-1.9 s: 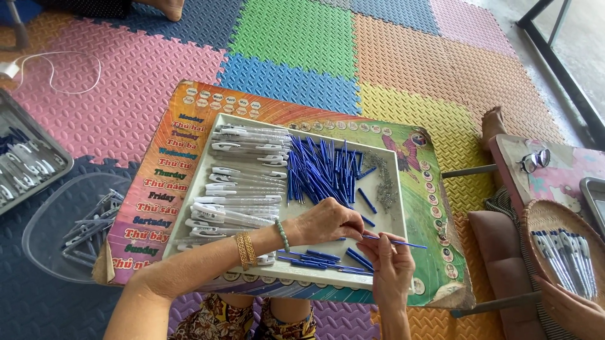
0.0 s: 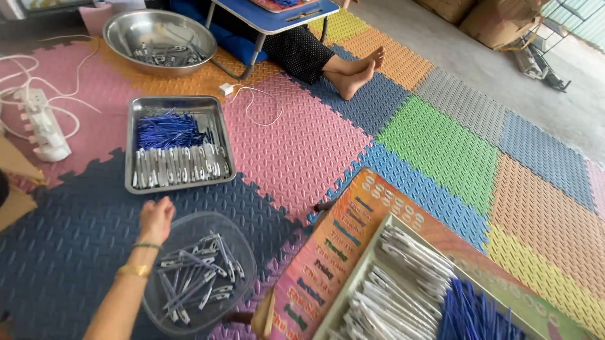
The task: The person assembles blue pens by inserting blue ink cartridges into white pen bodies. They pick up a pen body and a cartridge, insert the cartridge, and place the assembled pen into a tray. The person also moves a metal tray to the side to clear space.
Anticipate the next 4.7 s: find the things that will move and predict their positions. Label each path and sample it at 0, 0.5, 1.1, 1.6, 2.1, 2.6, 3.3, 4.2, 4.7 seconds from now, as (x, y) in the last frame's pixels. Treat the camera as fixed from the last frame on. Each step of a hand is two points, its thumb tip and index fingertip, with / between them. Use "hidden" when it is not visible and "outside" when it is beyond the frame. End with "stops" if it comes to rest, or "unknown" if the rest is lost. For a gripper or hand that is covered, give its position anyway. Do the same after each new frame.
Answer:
metal tray of pen parts: (179, 144) (170, 153) (172, 158) (172, 155) (195, 115) (325, 114) (459, 216) outside hidden
left hand: (168, 197)/(155, 205) (164, 178)/(164, 186) (193, 178)/(192, 184) (183, 182)/(186, 185) (178, 169)/(182, 165) (294, 171)/(294, 166) (454, 263)/(459, 255) outside (490, 224)/(505, 210)

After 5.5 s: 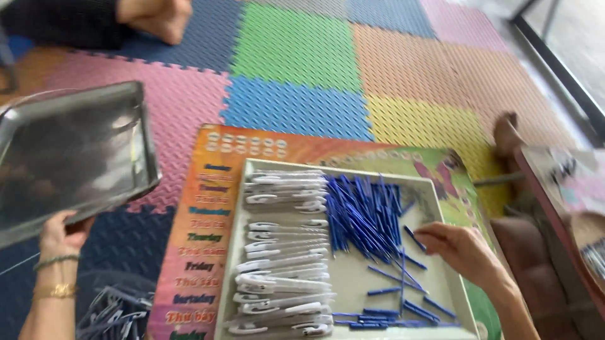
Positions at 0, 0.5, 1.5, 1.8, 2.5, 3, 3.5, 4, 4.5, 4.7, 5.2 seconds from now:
empty metal tray: (71, 159) (113, 175) (102, 191) stops
blue ink cartridge: (403, 279) (408, 276) (421, 270) (417, 265) (428, 249) (432, 257) (420, 238) (416, 236) (416, 237) (400, 242) hidden
white pen body: hidden hidden hidden hidden hidden hidden (284, 182) (321, 223) (325, 230) (333, 237) (330, 228)
left hand: (78, 202)/(73, 194) (110, 219)/(96, 228) (328, 225)/(335, 224) (335, 230)/(323, 231) (358, 247)/(365, 231) (333, 230)/(337, 217) (290, 196)/(292, 184) (331, 230)/(334, 219) (336, 235)/(339, 228) (341, 242)/(344, 233) (340, 237)/(345, 224)
right hand: (419, 239)/(414, 234) (408, 285)/(415, 277) (419, 267)/(411, 256) (415, 264)/(407, 254) (422, 244)/(419, 240) (428, 249)/(425, 245) (411, 234)/(409, 230) (405, 232)/(402, 227) (403, 230)/(403, 227) (385, 236)/(385, 231) (362, 264)/(353, 251)

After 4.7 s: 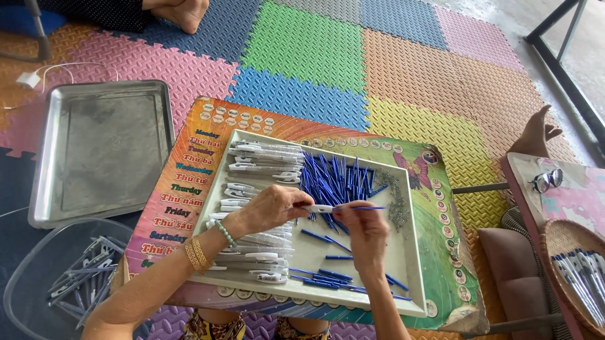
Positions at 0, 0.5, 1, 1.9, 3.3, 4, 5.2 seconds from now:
white pen body: (302, 208) (298, 196) (300, 196) (311, 213) (328, 222) (332, 221) (314, 225)
short blue pen plunger: hidden hidden (361, 212) (360, 212) (362, 224) (369, 223) (360, 227)
left hand: (309, 212)/(314, 206) (306, 205)/(312, 194) (307, 206)/(320, 192) (319, 222)/(332, 208) (330, 233)/(342, 221) (336, 233)/(347, 220) (324, 236)/(338, 226)
right hand: (349, 209)/(350, 205) (330, 239)/(323, 226) (360, 220)/(360, 209) (362, 213)/(362, 216) (361, 228)/(361, 220) (375, 226)/(372, 218) (384, 226)/(380, 220)

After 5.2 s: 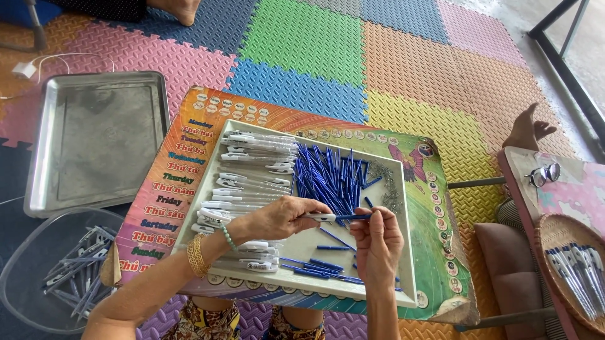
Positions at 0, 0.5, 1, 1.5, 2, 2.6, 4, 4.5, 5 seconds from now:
white pen body: (306, 215) (303, 218) (299, 219) (305, 219) (306, 219) (309, 222) (80, 190) hidden hidden
short blue pen plunger: (353, 217) (361, 222) (380, 227) (354, 224) (357, 226) (350, 227) (97, 172) hidden hidden
blue ink cartridge: hidden hidden hidden hidden hidden hidden (360, 236) (362, 231) (437, 264)
left hand: (317, 226)/(331, 216) (318, 229)/(332, 223) (316, 227)/(333, 220) (320, 227)/(335, 216) (320, 229)/(335, 216) (322, 233)/(337, 219) (93, 203)/(89, 180) (122, 196)/(111, 173) (386, 211)/(387, 211)
right hand: (376, 217)/(373, 211) (379, 223)/(371, 219) (396, 230)/(390, 226) (372, 228)/(368, 224) (376, 229)/(371, 224) (359, 230)/(356, 225) (389, 220)/(390, 211) (367, 238)/(364, 225) (430, 265)/(430, 253)

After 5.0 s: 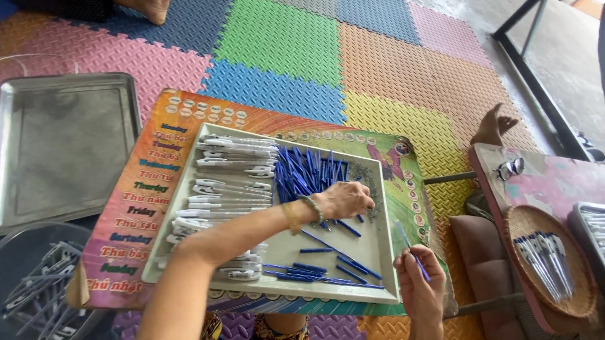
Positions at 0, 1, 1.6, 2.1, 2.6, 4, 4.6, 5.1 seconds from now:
blue ink cartridge: (416, 259) (415, 259) (369, 247) (375, 242) (403, 231) (356, 214) (342, 215) (338, 217)
white pen body: hidden hidden hidden hidden hidden (250, 177) (263, 161) (267, 174)
left hand: (366, 210)/(366, 209) (367, 227)/(364, 220) (363, 235)/(371, 229) (364, 219)/(371, 217) (355, 225)/(362, 220) (233, 183)/(236, 180) (265, 167)/(265, 157) (271, 175)/(270, 169)
right hand: (409, 260)/(409, 249) (422, 261)/(412, 257) (364, 239)/(362, 249) (375, 233)/(374, 224) (410, 229)/(405, 227) (353, 213)/(346, 206) (335, 215)/(332, 205) (330, 216)/(326, 207)

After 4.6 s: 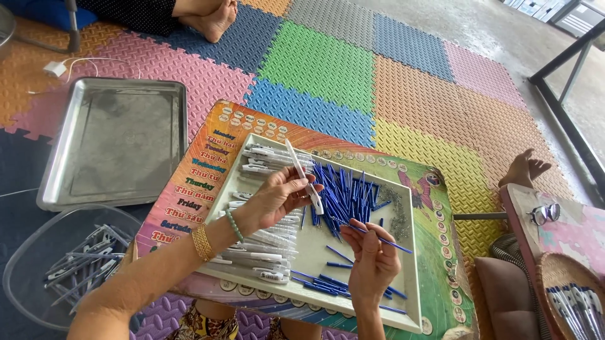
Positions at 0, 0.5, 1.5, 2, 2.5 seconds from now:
white pen body: (304, 177) (305, 189) (320, 202) (303, 197) (295, 206)
left hand: (306, 182)/(306, 173) (309, 190)/(308, 185) (319, 213)/(327, 195) (308, 202)/(317, 190) (305, 210)/(313, 200)
right hand: (369, 235)/(367, 225) (364, 236)/(361, 227) (333, 223)/(331, 218) (328, 221)/(331, 211) (343, 228)/(340, 220)

